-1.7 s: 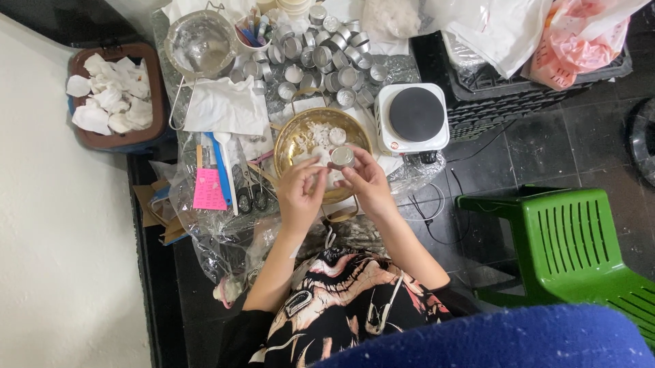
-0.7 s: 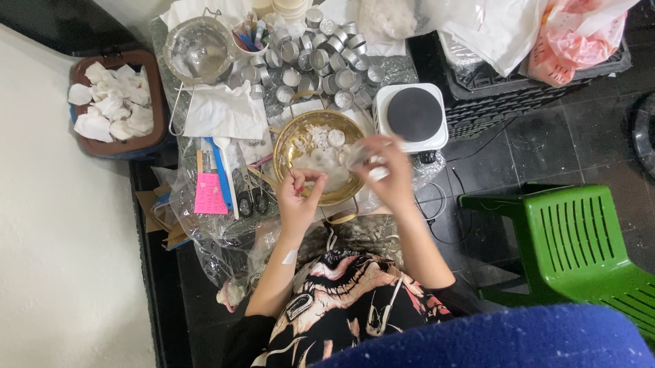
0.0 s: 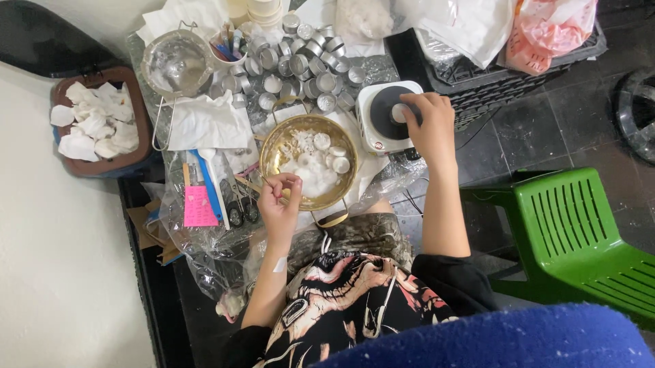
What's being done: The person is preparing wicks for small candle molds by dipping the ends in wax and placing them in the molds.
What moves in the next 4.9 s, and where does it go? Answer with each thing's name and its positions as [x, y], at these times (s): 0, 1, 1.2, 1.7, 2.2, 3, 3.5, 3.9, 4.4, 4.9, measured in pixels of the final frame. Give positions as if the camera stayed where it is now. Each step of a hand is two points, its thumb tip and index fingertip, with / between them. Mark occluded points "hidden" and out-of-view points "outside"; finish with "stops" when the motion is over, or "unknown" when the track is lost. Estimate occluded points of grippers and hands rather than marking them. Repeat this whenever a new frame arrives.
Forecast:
thin metal tool with pink handle: hidden hidden hidden hidden hidden [299, 188] [356, 150] [405, 117] [422, 107] [419, 110]
left hand: [298, 182]/[284, 194] [299, 182]/[284, 195] [299, 182]/[283, 195] [297, 182]/[282, 196] [297, 182]/[283, 194] [291, 181]/[299, 171] [303, 183]/[302, 167] [334, 189]/[321, 169] stops
right hand: [402, 112]/[404, 96] [396, 108]/[395, 106] [395, 107]/[396, 107] [396, 109]/[398, 108] [415, 108]/[415, 102] [315, 181]/[308, 177] [317, 177]/[315, 172] [434, 102]/[426, 104] [441, 99]/[432, 100] [433, 100]/[426, 105]

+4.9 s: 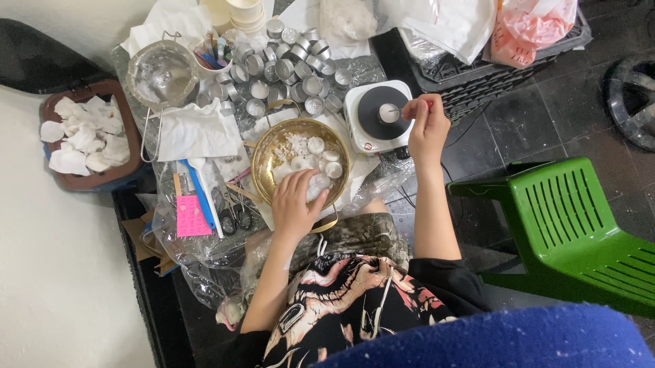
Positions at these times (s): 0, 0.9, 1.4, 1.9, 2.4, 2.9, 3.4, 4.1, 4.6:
thin metal tool with pink handle: [408, 108] [414, 107] [411, 110] [416, 111] [381, 141] [369, 160] [371, 162] [362, 160] [370, 161]
left hand: [327, 189]/[315, 171] [328, 191]/[315, 171] [328, 190]/[315, 171] [328, 190]/[314, 171] [317, 188]/[302, 168] [305, 185]/[287, 166] stops
right hand: [422, 98]/[415, 103] [419, 98]/[426, 93] [417, 110]/[417, 97] [426, 109]/[427, 100] [395, 133]/[390, 134] [383, 154]/[377, 152] [387, 155]/[384, 155] [383, 155]/[380, 152] [388, 157]/[385, 155]

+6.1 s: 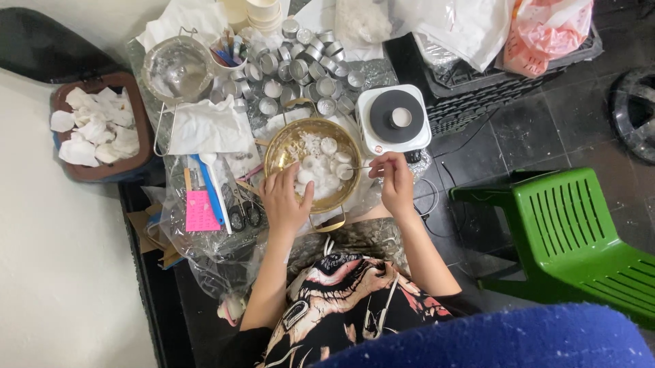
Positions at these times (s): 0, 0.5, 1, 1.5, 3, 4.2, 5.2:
thin metal tool with pink handle: [368, 167] [367, 169] [368, 170] [366, 171] [297, 129] [292, 127] [353, 128]
left hand: [311, 182]/[298, 165] [310, 184]/[304, 172] [311, 185]/[306, 176] [309, 185]/[302, 174] [318, 187]/[302, 177] [311, 182]/[299, 183] [309, 182]/[297, 178]
right hand: [386, 162]/[382, 158] [385, 160]/[379, 158] [382, 163]/[380, 158] [380, 163]/[379, 158] [302, 122]/[303, 119] [296, 120]/[301, 119] [354, 122]/[357, 116]

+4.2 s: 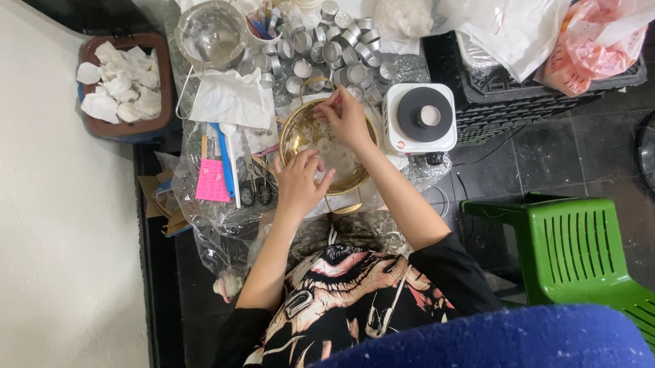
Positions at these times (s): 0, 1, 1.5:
thin metal tool with pink handle: [319, 113] [382, 122] [384, 147]
right hand: [324, 107]/[330, 106] [384, 116]/[389, 110] [389, 146]/[393, 142]

